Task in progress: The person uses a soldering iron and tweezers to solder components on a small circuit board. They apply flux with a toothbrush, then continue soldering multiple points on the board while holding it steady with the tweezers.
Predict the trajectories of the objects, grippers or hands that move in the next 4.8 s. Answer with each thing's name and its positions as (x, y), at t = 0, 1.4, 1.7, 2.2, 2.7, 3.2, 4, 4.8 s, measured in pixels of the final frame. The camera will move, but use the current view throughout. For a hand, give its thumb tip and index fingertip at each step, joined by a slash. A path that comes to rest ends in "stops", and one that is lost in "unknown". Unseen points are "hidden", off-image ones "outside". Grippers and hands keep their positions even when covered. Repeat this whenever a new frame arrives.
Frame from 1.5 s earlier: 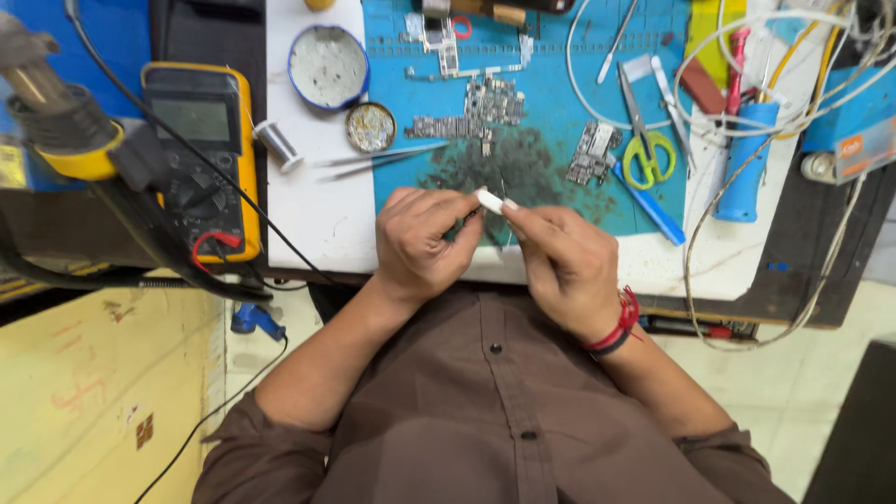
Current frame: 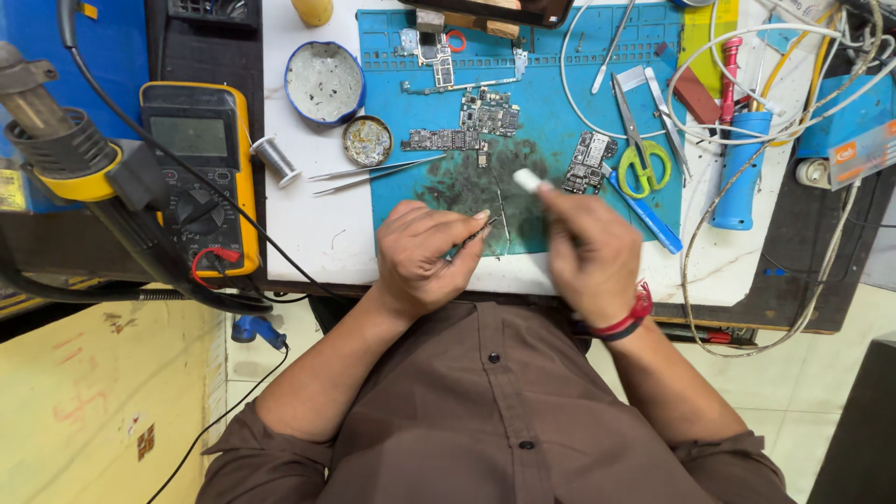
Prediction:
red and white toothbrush: (574, 214) (593, 203) (596, 200) (594, 203) (596, 220) (588, 257) (574, 241) (543, 243)
small circuit board: (473, 235) (489, 232) (488, 232) (489, 233) (487, 227) (496, 227) (498, 220) (480, 230)
left hand: (478, 234)/(481, 220) (477, 237)/(495, 226) (475, 239)/(494, 225) (473, 238)/(491, 225) (486, 230)/(489, 219) (489, 240)/(497, 216) (488, 229)/(496, 210) (487, 229)/(484, 221)
right hand: (555, 224)/(539, 194) (564, 223)/(533, 218) (562, 223)/(530, 217) (560, 225)/(539, 218) (561, 223)/(562, 214) (558, 242)/(561, 226) (562, 236)/(552, 212) (521, 233)/(519, 209)

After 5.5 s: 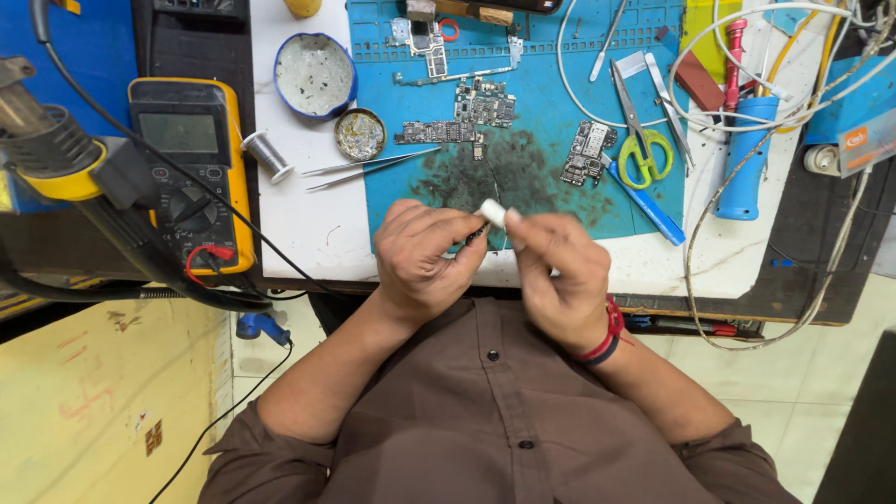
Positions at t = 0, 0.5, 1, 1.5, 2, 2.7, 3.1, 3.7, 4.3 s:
red and white toothbrush: (538, 248) (534, 249) (574, 246) (558, 255) (550, 250) (573, 223) (556, 255) (554, 248) (591, 151)
small circuit board: (475, 234) (472, 235) (476, 238) (473, 236) (474, 227) (482, 224) (485, 224) (484, 223) (457, 179)
left hand: (482, 232)/(479, 222) (478, 232)/(477, 221) (479, 237)/(479, 225) (479, 237)/(475, 226) (475, 240)/(478, 218) (467, 229)/(477, 218) (470, 228)/(482, 216) (477, 238)/(482, 218) (449, 193)/(460, 171)
right hand: (520, 235)/(514, 212) (522, 239)/(508, 216) (554, 226)/(555, 204) (535, 241)/(533, 220) (540, 235)/(527, 213) (553, 211)/(549, 189) (537, 243)/(529, 228) (530, 239)/(522, 222) (575, 152)/(563, 123)

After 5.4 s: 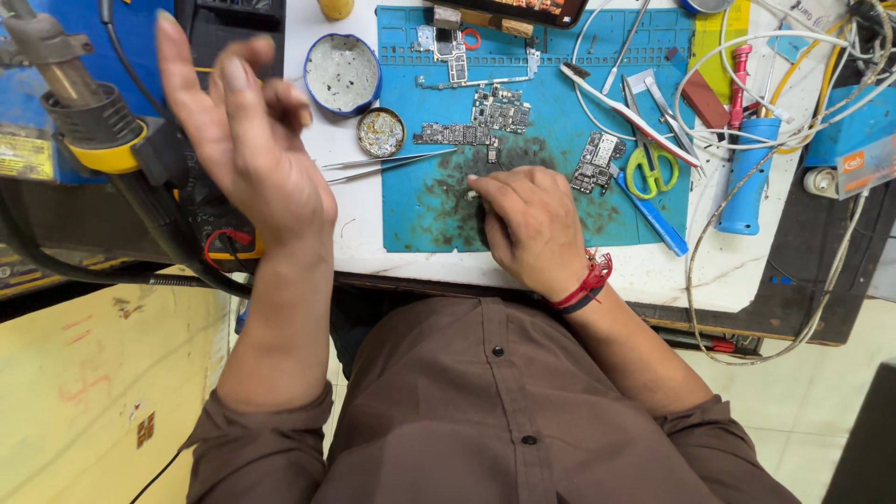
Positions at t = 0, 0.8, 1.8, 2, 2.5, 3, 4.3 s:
small circuit board: (475, 192) (492, 195) (489, 194) (485, 193) (485, 184) stops
grey soldering iron: hidden (317, 179) (601, 269) (587, 261) (584, 259) (584, 257) (578, 267)
left hand: (225, 58)/(171, 20) (372, 234)/(361, 231) (487, 216)/(482, 198) (489, 217)/(486, 194) (483, 212)/(491, 193) stops
right hand: (488, 208)/(473, 180) (503, 238)/(523, 219) (559, 224)/(565, 213) (544, 220)/(550, 207) (528, 218)/(537, 217) (528, 218)/(535, 214) (523, 226)/(534, 219)

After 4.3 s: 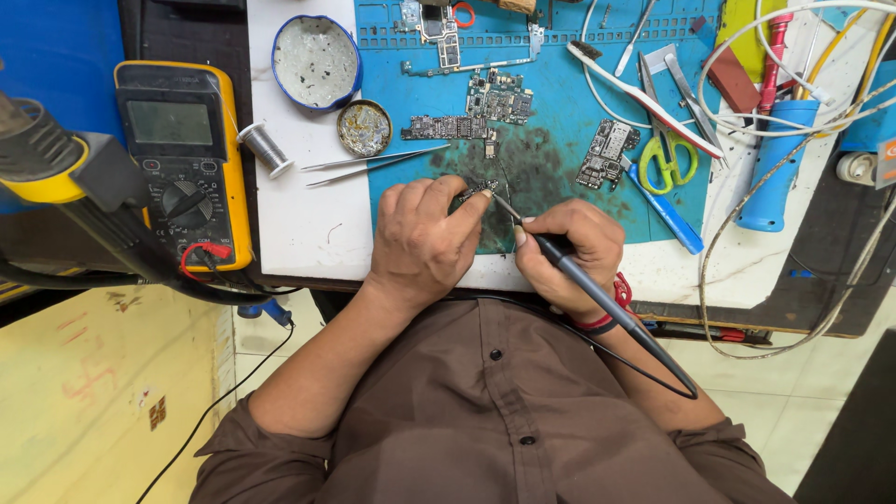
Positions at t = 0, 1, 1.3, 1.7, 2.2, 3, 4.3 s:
grey soldering iron: (581, 279) (581, 282) (581, 283) (582, 280) (583, 279) (585, 273) (595, 260)
left hand: (476, 215)/(484, 194) (476, 214)/(485, 194) (477, 212)/(486, 193) (477, 212)/(485, 193) (478, 211)/(486, 192) (479, 210)/(487, 193) (410, 166)/(415, 149)
right hand: (522, 232)/(533, 226) (522, 233)/(533, 227) (522, 233)/(534, 227) (522, 231)/(531, 225) (524, 230)/(536, 225) (524, 220)/(534, 216) (538, 209)/(550, 200)

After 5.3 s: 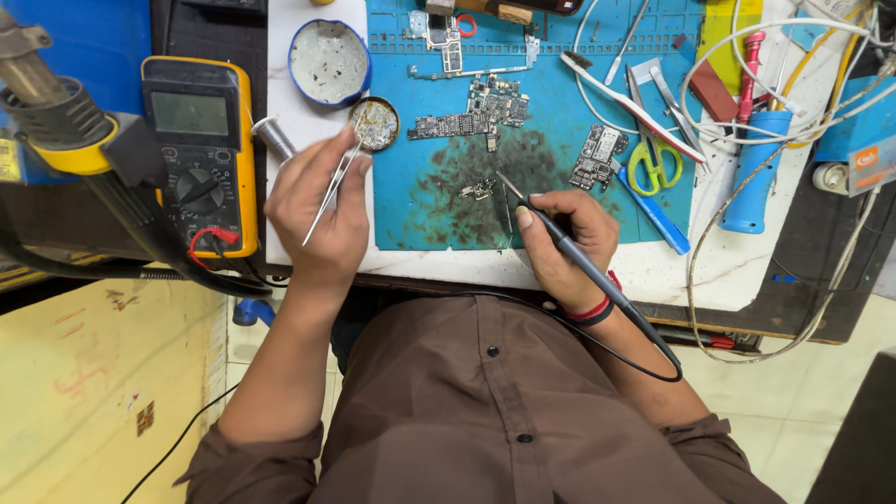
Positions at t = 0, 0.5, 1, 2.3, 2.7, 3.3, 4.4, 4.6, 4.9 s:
metal tweezers: (332, 189) (341, 168) (325, 159) (433, 195) (438, 193) (435, 194) (426, 194) (431, 207) (427, 202)
left hand: (366, 159)/(351, 132) (373, 140)/(361, 122) (362, 132)/(354, 123) (471, 186)/(467, 179) (474, 182)/(470, 175) (471, 183)/(467, 176) (462, 184)/(456, 177) (460, 195)/(451, 188) (458, 189)/(452, 185)

